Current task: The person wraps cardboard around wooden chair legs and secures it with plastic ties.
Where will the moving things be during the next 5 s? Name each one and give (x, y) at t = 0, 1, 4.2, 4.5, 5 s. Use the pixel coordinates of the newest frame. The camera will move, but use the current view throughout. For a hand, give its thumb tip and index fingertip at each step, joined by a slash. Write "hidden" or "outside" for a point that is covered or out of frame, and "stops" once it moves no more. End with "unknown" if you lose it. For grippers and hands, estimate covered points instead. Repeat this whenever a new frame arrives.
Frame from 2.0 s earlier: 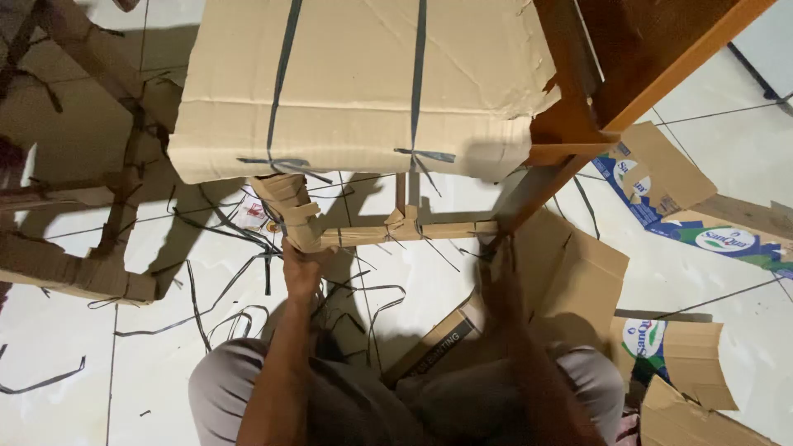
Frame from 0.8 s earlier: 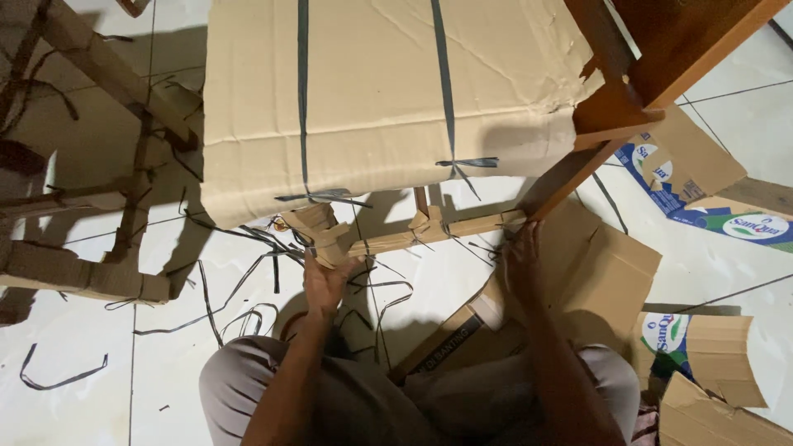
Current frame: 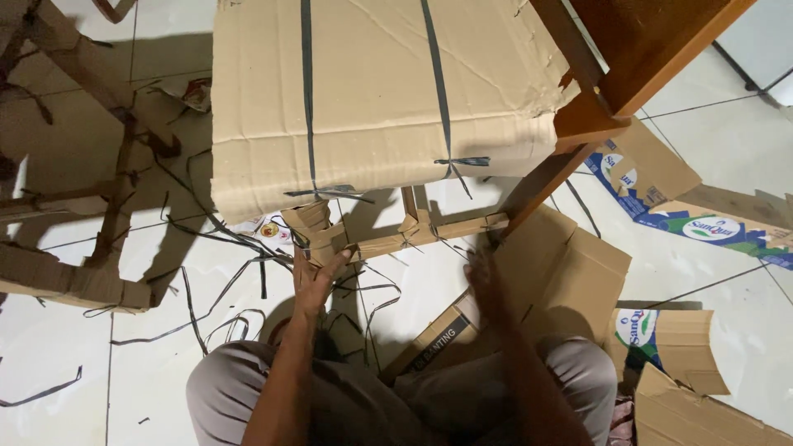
wooden chair partly wrapped in cardboard: (477, 118) (479, 115) (404, 114) (401, 107) (393, 118)
left hand: (359, 256)/(324, 235) (335, 264)/(305, 256) (393, 293)/(377, 257) (402, 301)/(396, 266) (425, 322)/(413, 277)
right hand: (466, 261)/(482, 241) (501, 255)/(502, 237) (455, 266)/(441, 249) (454, 259)/(438, 244) (448, 265)/(437, 249)

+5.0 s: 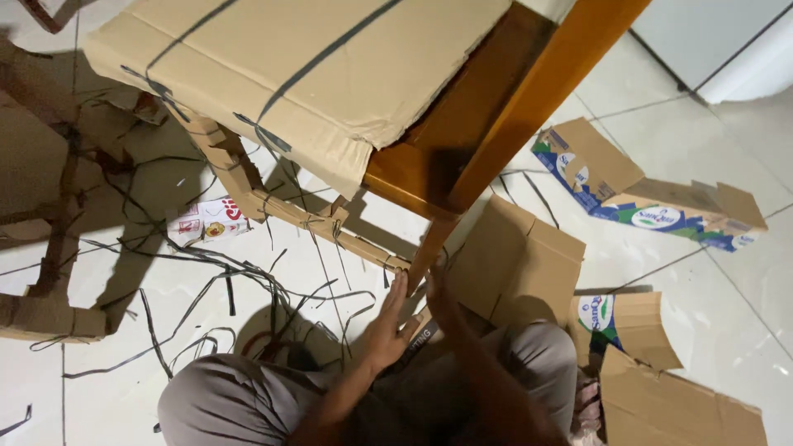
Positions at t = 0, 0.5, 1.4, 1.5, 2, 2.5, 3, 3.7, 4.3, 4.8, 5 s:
plain brown cardboard piece with flaps: (518, 266) (522, 265) (479, 258) (474, 268) (499, 267) (522, 236) (523, 231) (520, 196) (574, 200) (540, 220) (540, 220)
cardboard strip with SanQua logo: (623, 326) (623, 326) (623, 326) (623, 326) (623, 326) (623, 326) (623, 326) (732, 261) (704, 272) (760, 218) outside
left hand: (419, 318)/(404, 276) (415, 314)/(411, 283) (419, 311)/(424, 284) (417, 310)/(422, 280) (401, 300)/(408, 285) (433, 284)/(441, 270) (477, 246)/(469, 238) (444, 236)/(432, 214) (498, 262)/(497, 238) (488, 288)/(494, 274) (495, 287)/(496, 277)
right hand: (435, 264)/(422, 249) (451, 304)/(469, 265) (450, 331)/(449, 314) (419, 346)/(432, 333) (420, 338)/(428, 303) (497, 274)/(504, 253) (526, 262)/(534, 257) (545, 263)/(551, 268) (537, 279)/(539, 275) (565, 249)/(567, 257) (587, 259)/(602, 250)

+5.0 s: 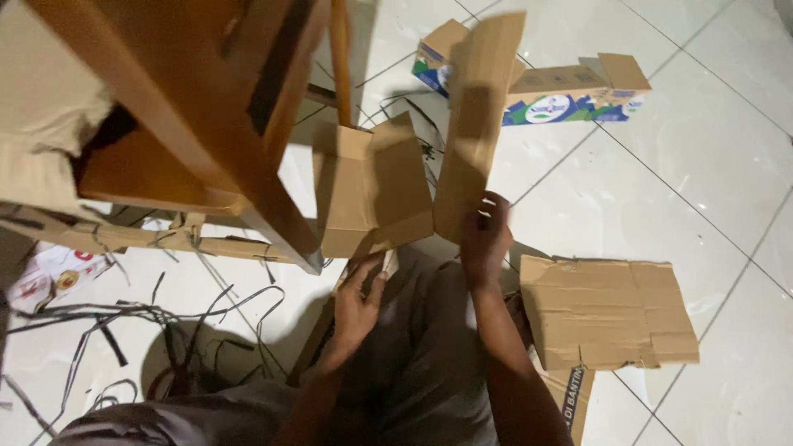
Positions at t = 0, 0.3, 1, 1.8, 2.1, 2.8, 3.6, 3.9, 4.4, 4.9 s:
cardboard strip with SanQua logo: (477, 130) (499, 140) (418, 252) (299, 241) (297, 236) (317, 238) (299, 247) (305, 237) stops
left hand: (384, 273)/(384, 262) (390, 272)/(367, 231) (318, 305)/(315, 293) (284, 311)/(250, 297) (315, 274)/(241, 253) (335, 259)/(280, 243) (310, 259)/(226, 245) (345, 245)/(260, 215) (335, 246)/(315, 225) (318, 248)/(305, 224)
right hand: (471, 212)/(483, 198) (475, 266)/(478, 256) (390, 274)/(393, 286) (294, 276)/(322, 223) (320, 271)/(333, 231) (326, 280)/(337, 234) (324, 275)/(342, 238) (327, 277)/(328, 253) (318, 274)/(325, 241) (307, 283)/(331, 237)

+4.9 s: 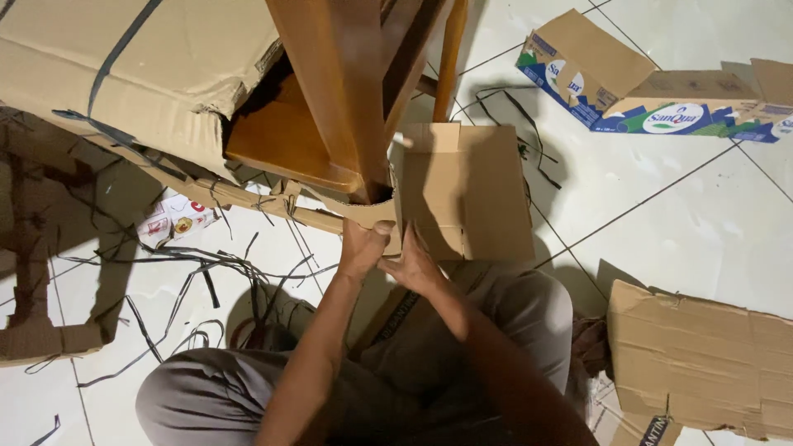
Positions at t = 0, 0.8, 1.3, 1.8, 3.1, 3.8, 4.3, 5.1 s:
cardboard strip with SanQua logo: (378, 214) (382, 228) (384, 228) (388, 232) (385, 206) (384, 208) (355, 213) (370, 227)
left hand: (392, 230)/(382, 205) (374, 237)/(339, 209) (383, 280)/(352, 242) (385, 284)/(356, 236) (415, 207)/(389, 182) (398, 198)/(382, 186) (374, 209)/(355, 182) (384, 221)/(350, 189)
right hand: (376, 262)/(405, 221) (377, 253)/(394, 229) (372, 261)/(388, 231) (376, 264)/(385, 233) (405, 273)/(409, 247) (361, 257)/(372, 225) (354, 260)/(370, 225) (362, 265)/(374, 232)

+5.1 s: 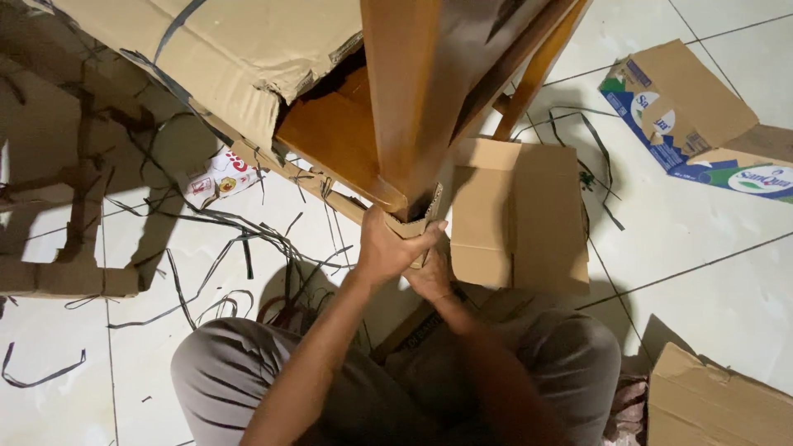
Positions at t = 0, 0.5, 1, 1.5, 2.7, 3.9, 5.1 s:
cardboard strip with SanQua logo: (415, 227) (409, 239) (407, 250) (405, 242) (413, 249) (414, 234) (421, 224)
left hand: (442, 230)/(412, 189) (444, 254)/(381, 226) (429, 254)/(402, 235) (423, 262)/(415, 238) (430, 264)/(424, 249) (431, 267)/(425, 248) (418, 238)/(372, 213)
right hand: (393, 261)/(412, 230) (424, 247)/(414, 257) (414, 262)/(412, 250) (414, 263)/(410, 244) (450, 247)/(436, 235) (386, 239)/(406, 208) (388, 242)/(396, 213)

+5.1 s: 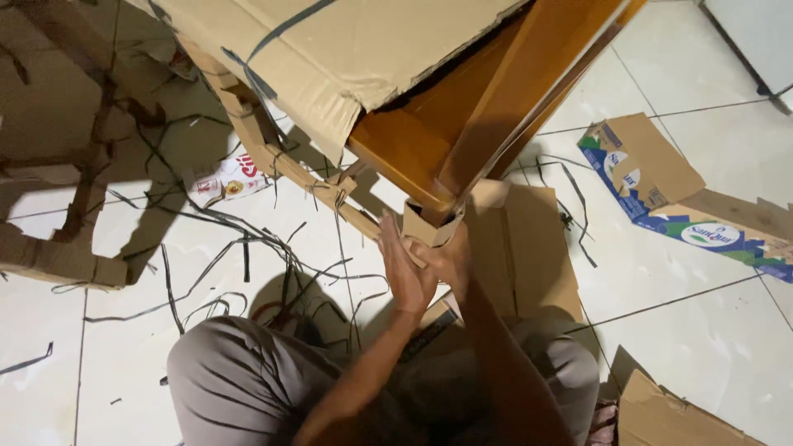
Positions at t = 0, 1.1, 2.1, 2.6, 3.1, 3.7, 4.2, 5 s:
black plastic tie: hidden hidden hidden (294, 221) (302, 218) (399, 287) (402, 296) (413, 292)
left hand: (427, 243)/(389, 215) (434, 247)/(423, 246) (341, 239)/(345, 224) (294, 259)/(293, 256) (302, 237)/(306, 237) (397, 294)/(393, 285) (400, 285)/(397, 279) (407, 296)/(407, 290)
right hand: (404, 242)/(413, 217) (408, 234)/(423, 210) (394, 229)/(428, 209) (403, 252)/(460, 213) (474, 329)/(478, 308) (411, 304)/(408, 294) (407, 314)/(407, 310) (415, 303)/(414, 300)

